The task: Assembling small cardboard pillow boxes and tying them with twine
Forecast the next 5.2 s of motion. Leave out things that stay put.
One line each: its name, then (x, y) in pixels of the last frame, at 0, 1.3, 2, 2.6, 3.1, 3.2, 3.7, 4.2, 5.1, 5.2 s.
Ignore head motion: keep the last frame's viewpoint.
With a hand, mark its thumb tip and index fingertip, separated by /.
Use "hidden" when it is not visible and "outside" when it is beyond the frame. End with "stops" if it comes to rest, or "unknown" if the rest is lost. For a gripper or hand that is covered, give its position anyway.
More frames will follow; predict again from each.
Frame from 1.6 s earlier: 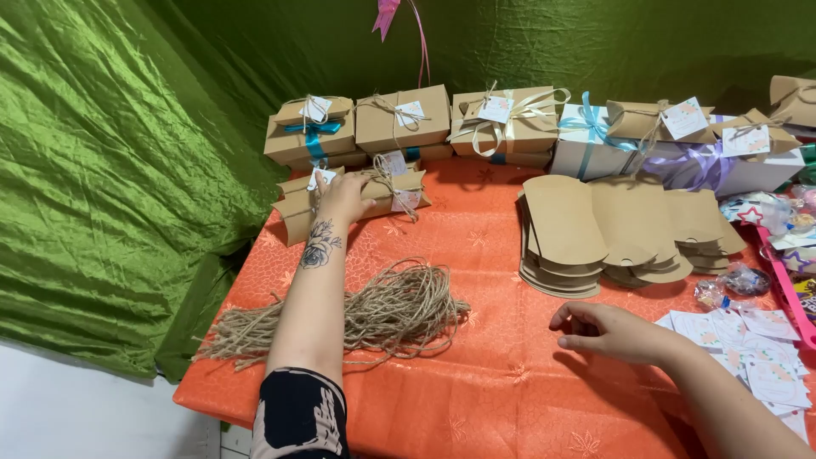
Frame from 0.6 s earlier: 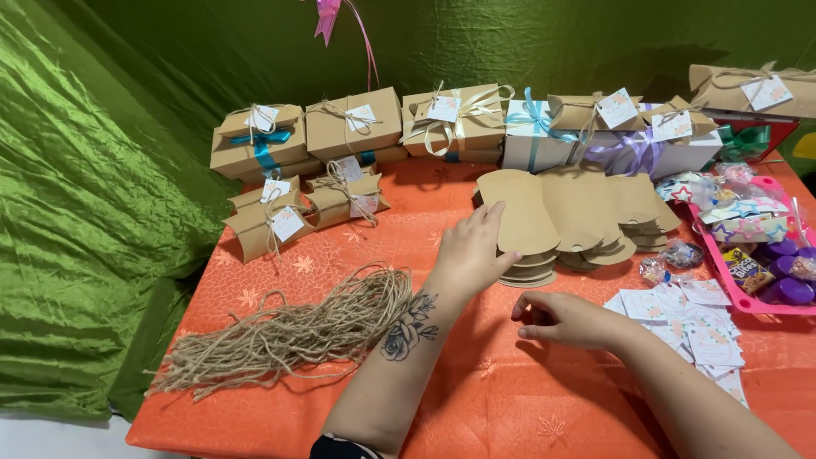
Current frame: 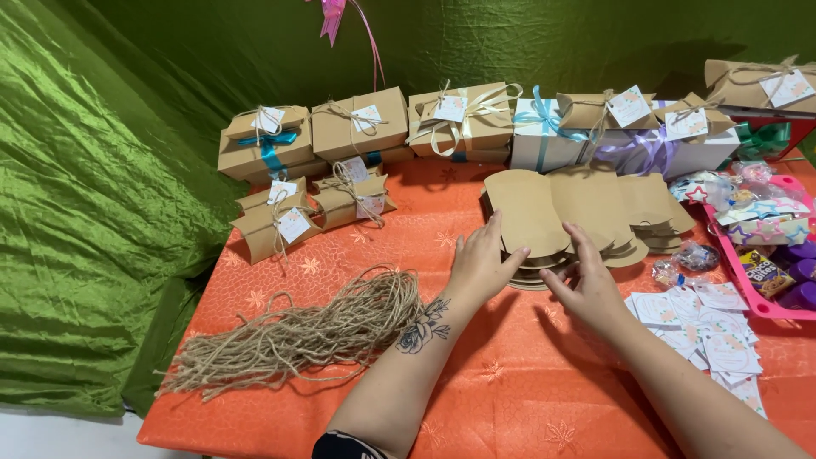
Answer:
small kraft cardboard pillow box: (645, 199) (645, 199) (646, 193) (559, 220) (544, 248) (547, 250) (546, 250) (558, 292) (540, 267) (545, 272)
left hand: (527, 249)/(497, 212) (522, 252)/(515, 220) (525, 256)/(520, 226) (536, 245)/(524, 194) (557, 289)/(548, 209) (561, 295)/(552, 210) (557, 277)/(541, 212) (533, 278)/(572, 228) (529, 254)/(558, 226) (536, 261)/(563, 232)
right hand: (546, 271)/(565, 223) (649, 228)/(665, 201) (676, 214)/(669, 203) (594, 241)/(588, 224) (537, 291)/(559, 235) (534, 284)/(559, 237) (545, 284)/(566, 239) (591, 282)/(548, 268) (512, 321)/(548, 272) (518, 328)/(557, 269)

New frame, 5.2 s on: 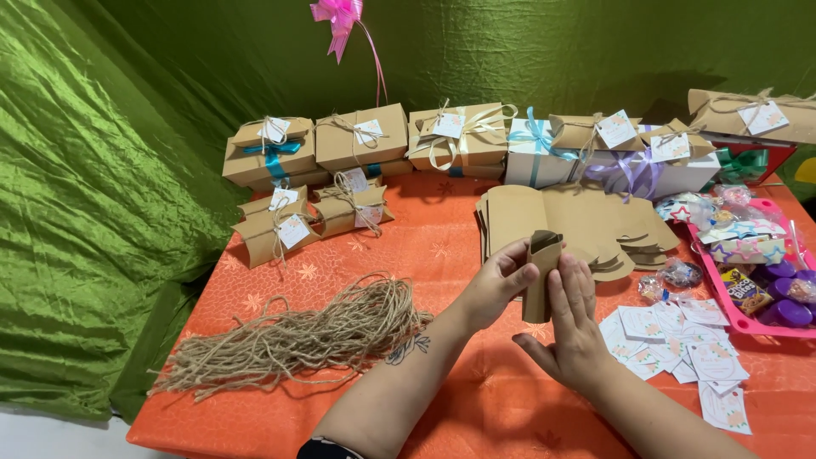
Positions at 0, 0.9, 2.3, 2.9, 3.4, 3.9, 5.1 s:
small kraft cardboard pillow box: (541, 277) (546, 284) (534, 312) (529, 303) (496, 307) (496, 311) (538, 280)
left hand: (533, 268)/(559, 243) (553, 295)/(562, 262) (548, 281)/(558, 311) (547, 278)/(573, 287) (525, 275)/(536, 318) (528, 277)/(536, 325) (561, 300)/(565, 259)
right hand: (514, 334)/(552, 277) (524, 316)/(560, 275) (562, 305)/(551, 288) (557, 305)/(555, 302) (541, 320)/(538, 318) (541, 325)/(537, 325) (544, 305)/(555, 299)

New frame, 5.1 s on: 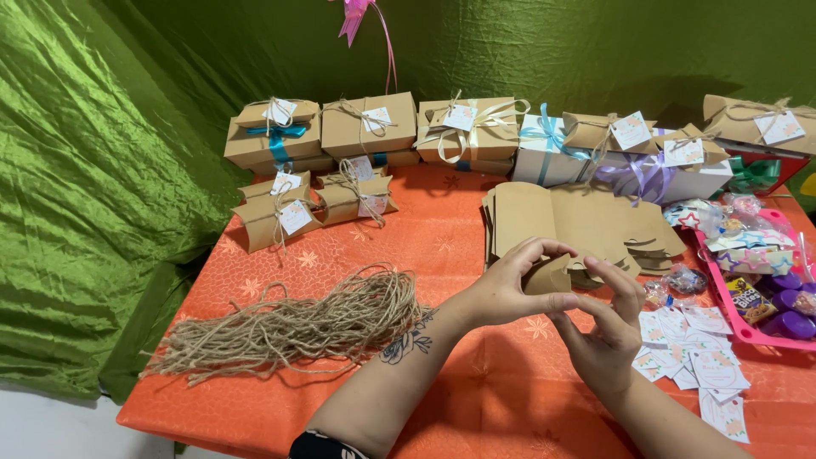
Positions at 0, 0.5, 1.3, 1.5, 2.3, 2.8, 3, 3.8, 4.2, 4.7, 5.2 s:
small kraft cardboard pillow box: (548, 277) (558, 293) (548, 294) (548, 294) (557, 295) (522, 304) (522, 303) (552, 294) (531, 298) (539, 273) (546, 271)
left hand: (573, 298)/(577, 257) (550, 256)/(553, 257) (545, 246)/(579, 304) (545, 247)/(577, 303) (558, 273)/(578, 308) (546, 256)/(548, 327) (547, 257)/(545, 328) (556, 265)/(555, 308) (548, 251)/(553, 310) (556, 268)/(559, 252) (553, 292)/(557, 252)
right hand: (552, 302)/(564, 297) (603, 277)/(592, 275) (587, 280)/(584, 267) (584, 280)/(580, 268) (569, 297)/(566, 287) (559, 311)/(566, 303) (557, 313)/(567, 308) (560, 296)/(559, 285) (560, 301)/(566, 291) (556, 288)/(567, 280) (554, 287)/(561, 267)

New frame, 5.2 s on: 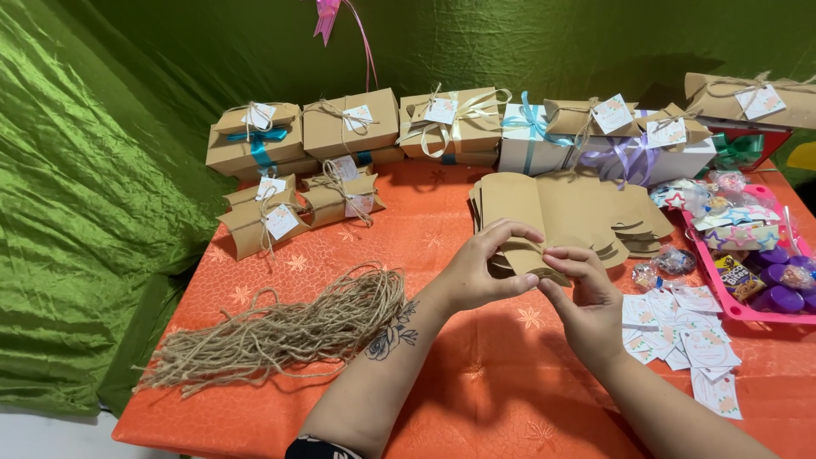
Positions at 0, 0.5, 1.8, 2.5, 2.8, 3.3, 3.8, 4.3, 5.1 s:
small kraft cardboard pillow box: (530, 263) (526, 264) (551, 261) (536, 266) (534, 265) (522, 274) stops
white star-patterned candy packet: (741, 237) (741, 237) (741, 237) (741, 237) (741, 237) (741, 237) (741, 237) (725, 230) (732, 233)
left hand: (538, 284)/(541, 243) (528, 271)/(536, 246) (545, 292)/(563, 238) (562, 299)/(545, 239) (549, 292)/(539, 238) (540, 309)/(516, 275) (536, 317)/(512, 278) stops
right hand: (540, 278)/(546, 257) (556, 284)/(542, 256) (572, 242)/(559, 258) (554, 255)/(539, 244) (540, 266)/(536, 247) (653, 203)/(655, 199) (734, 233)/(729, 212) (730, 234)/(738, 222) (718, 244)/(733, 241)

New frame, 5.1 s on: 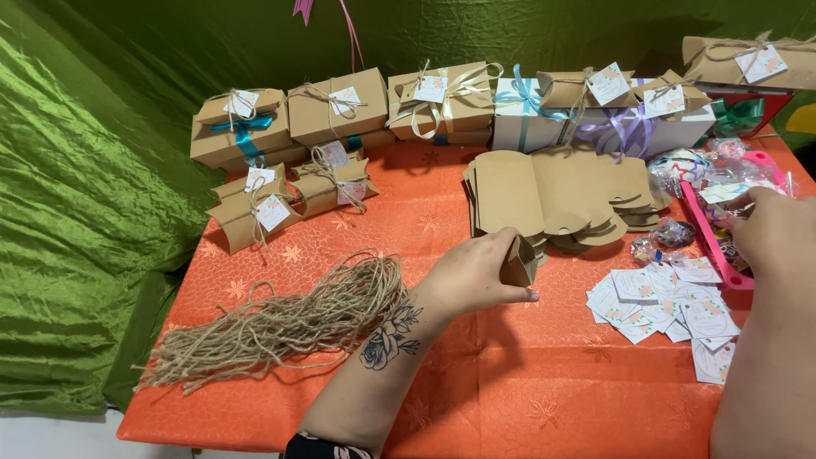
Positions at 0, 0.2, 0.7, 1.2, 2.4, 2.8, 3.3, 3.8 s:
small kraft cardboard pillow box: (519, 261) (524, 259) (540, 270) (535, 280) (529, 248) (530, 247) (522, 237) (525, 241)
white star-patterned candy packet: (739, 208) (676, 200) (573, 229) (569, 240) (565, 250) (553, 248) (538, 237) hidden
left hand: (536, 301)/(513, 260) (542, 299)/(517, 256) (552, 318)/(560, 241) (543, 305)/(559, 253) (529, 271)/(536, 218) (543, 275)/(532, 219) (537, 265)/(526, 207) (536, 262)/(533, 213)
right hand: (718, 216)/(733, 211) (689, 201)/(698, 192) (581, 240)/(573, 212) (579, 240)/(576, 204) (548, 251)/(559, 225) (552, 243)/(562, 213) (542, 246)/(545, 220) (539, 253)/(538, 236)

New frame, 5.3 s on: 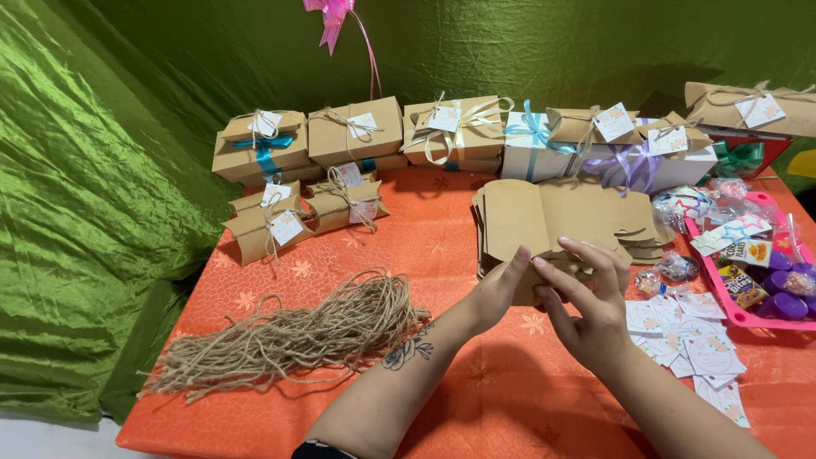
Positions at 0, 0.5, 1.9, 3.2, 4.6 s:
small kraft cardboard pillow box: (529, 283) (528, 279) (556, 250) (535, 249) (521, 269)
left hand: (536, 251)/(573, 261) (518, 236)/(574, 258) (532, 252)/(533, 223) (536, 289)/(526, 209) (524, 278)/(516, 248)
right hand: (541, 282)/(538, 262) (556, 273)/(558, 260) (587, 246)/(583, 236) (527, 298)/(543, 239) (534, 300)/(531, 254)

